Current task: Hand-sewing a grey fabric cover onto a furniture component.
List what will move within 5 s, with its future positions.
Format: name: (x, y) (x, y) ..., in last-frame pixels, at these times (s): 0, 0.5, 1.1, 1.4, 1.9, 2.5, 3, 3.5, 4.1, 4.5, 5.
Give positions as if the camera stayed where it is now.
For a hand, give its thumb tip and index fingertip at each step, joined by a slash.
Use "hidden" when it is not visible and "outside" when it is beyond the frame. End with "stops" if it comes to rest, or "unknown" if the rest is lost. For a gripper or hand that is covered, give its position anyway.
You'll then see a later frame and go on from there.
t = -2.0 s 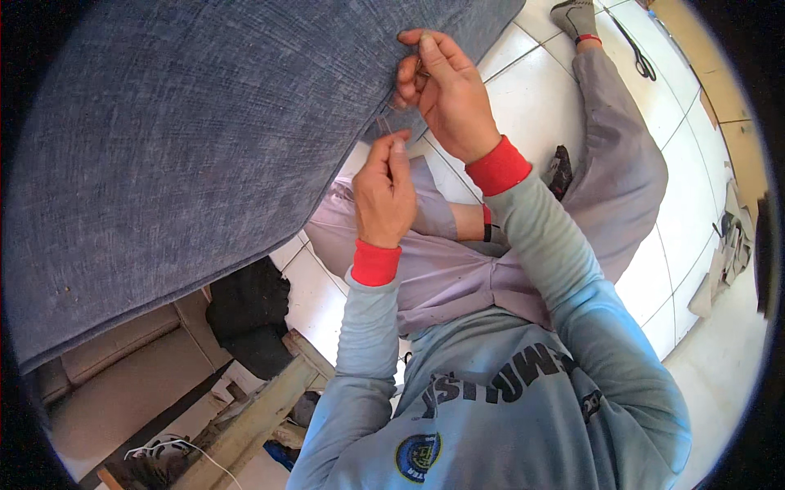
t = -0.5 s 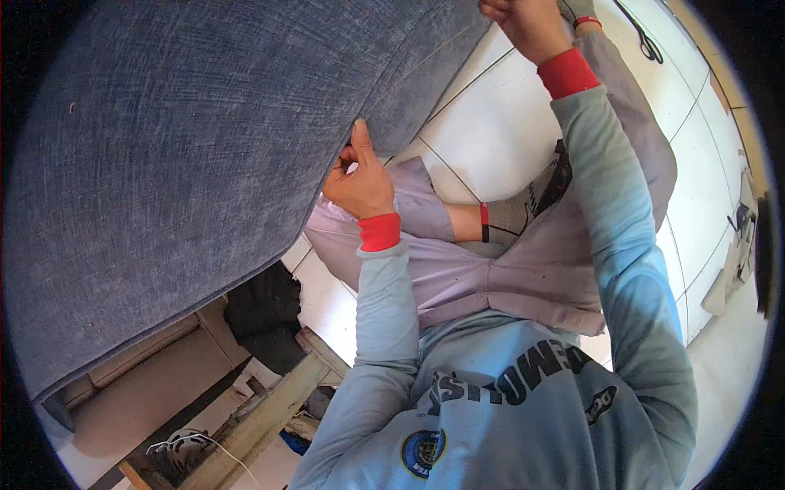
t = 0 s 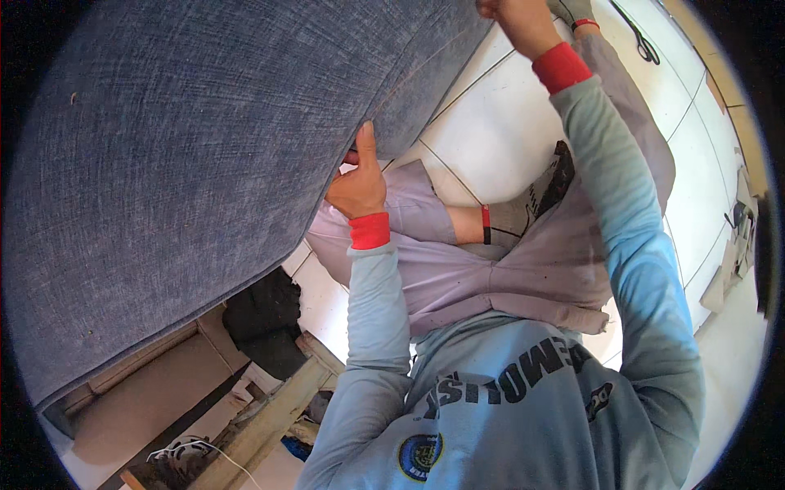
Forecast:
sewing needle with light thread: (481, 12) (525, 15) (478, 167) (407, 154) (374, 136) (371, 135) (368, 135) (368, 136) (368, 125) (375, 143) (378, 141)
left hand: (365, 124)/(348, 127) (367, 144)/(362, 150) (379, 135)/(388, 125) (349, 162)/(358, 148) (337, 170)/(341, 147) (333, 170)/(336, 149) (337, 165)/(341, 144) (356, 151)/(360, 141) (356, 141)/(362, 131) (367, 145)/(365, 138) (366, 130)/(361, 126)
right hand: outside outside (491, 178)/(471, 162) (422, 157)/(414, 148) (388, 146)/(382, 142) (386, 144)/(380, 143) (380, 145)/(375, 144) (377, 143)/(372, 145) (374, 135)/(369, 139) (387, 159)/(376, 168) (379, 156)/(360, 147)

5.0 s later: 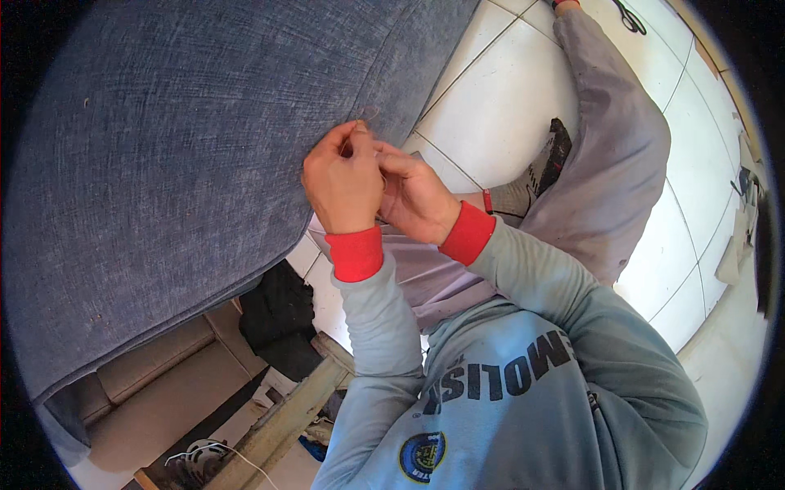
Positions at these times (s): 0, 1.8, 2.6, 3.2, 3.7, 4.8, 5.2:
left hand: (357, 125)/(354, 124) (361, 139)/(358, 125) (370, 134)/(365, 121) (372, 147)/(367, 130) (377, 137)/(374, 121) (376, 135)/(372, 126) (375, 138)/(372, 130)

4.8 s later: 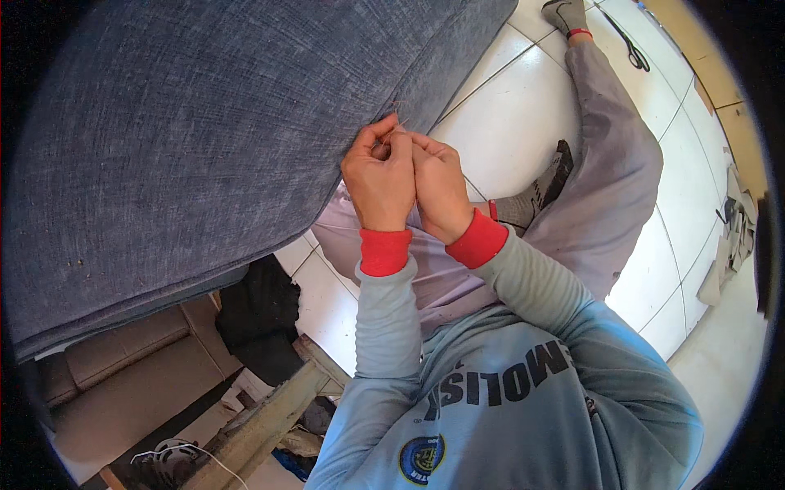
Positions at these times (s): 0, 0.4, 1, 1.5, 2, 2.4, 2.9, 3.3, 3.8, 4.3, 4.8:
left hand: (400, 127)/(396, 119) (398, 130)/(395, 123) (401, 121)/(402, 108) (409, 127)/(402, 114) (398, 124)/(407, 118) stops
right hand: (404, 137)/(383, 140) (401, 139)/(382, 144) (405, 131)/(387, 128) (415, 132)/(398, 138) (412, 139)/(403, 142) (411, 145)/(408, 149) (409, 146)/(405, 149) (408, 148)/(404, 150) (407, 144)/(401, 148) stops

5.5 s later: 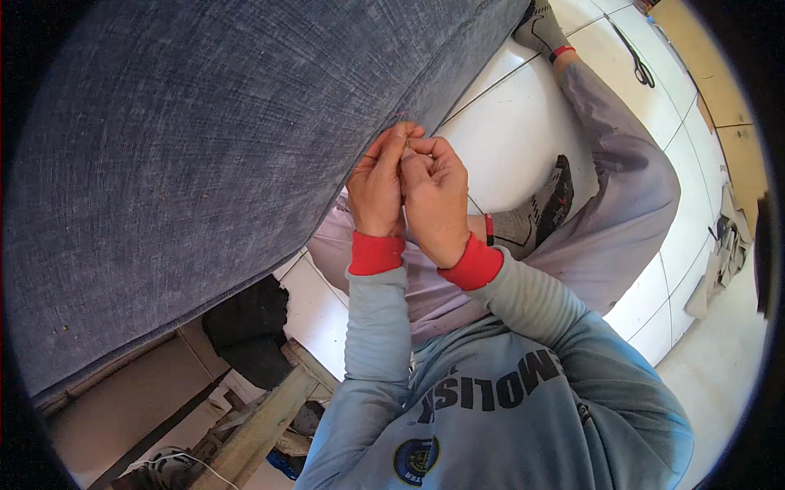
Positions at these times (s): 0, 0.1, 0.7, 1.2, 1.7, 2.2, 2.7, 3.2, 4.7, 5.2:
sewing needle with light thread: (406, 140) (405, 135) (387, 136) (407, 124) (393, 111) (399, 101) (412, 91) (472, 59) (462, 64) (466, 55)
left hand: (398, 129)/(410, 126) (396, 126)/(409, 123) (375, 138)/(389, 133) (365, 164)/(372, 151) (395, 180)/(370, 158) (387, 128)/(380, 134) (391, 154)/(386, 163) (400, 150)/(382, 150) (386, 123)/(342, 114) (400, 124)/(348, 114)
right hand: (405, 151)/(404, 151) (406, 146)/(405, 145) (385, 149)/(390, 152) (428, 129)/(439, 118) (405, 104)/(411, 94) (411, 95)/(418, 92) (427, 75)/(433, 77) (503, 40)/(490, 40) (473, 55)/(498, 58) (473, 49)/(500, 47)

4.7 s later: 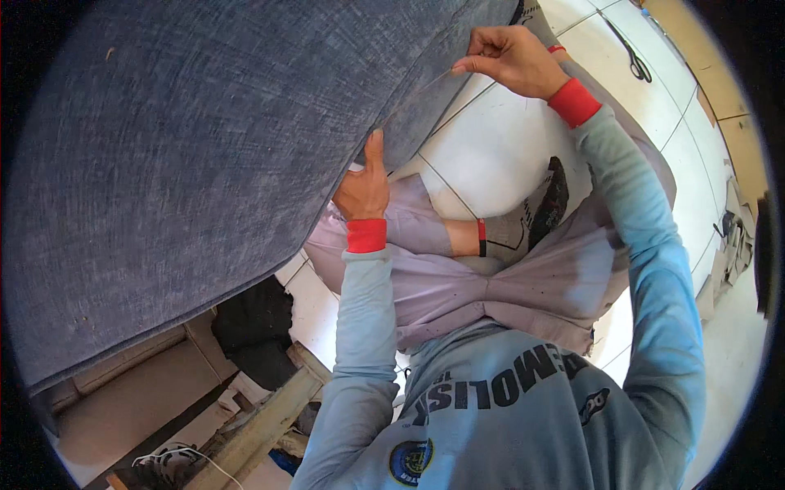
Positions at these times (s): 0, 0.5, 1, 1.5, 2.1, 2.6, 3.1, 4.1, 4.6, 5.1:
sewing needle with light thread: (449, 72) (454, 64) (453, 76) (459, 80) (432, 139) (396, 128) (397, 134) (395, 139) (392, 137) (388, 139)
left hand: (379, 133)/(340, 126) (392, 133)/(345, 125) (393, 130)/(345, 123) (398, 138)/(345, 131) (385, 137)/(396, 135) (382, 126)/(397, 149) stops
right hand: (459, 63)/(484, 64) (459, 57)/(486, 53) (469, 85)/(477, 81) (473, 80)/(482, 77) (458, 151)/(443, 134) (412, 137)/(407, 129) (411, 139)/(408, 131) (412, 143)/(407, 137) (405, 142)/(402, 138) (401, 143)/(395, 142)

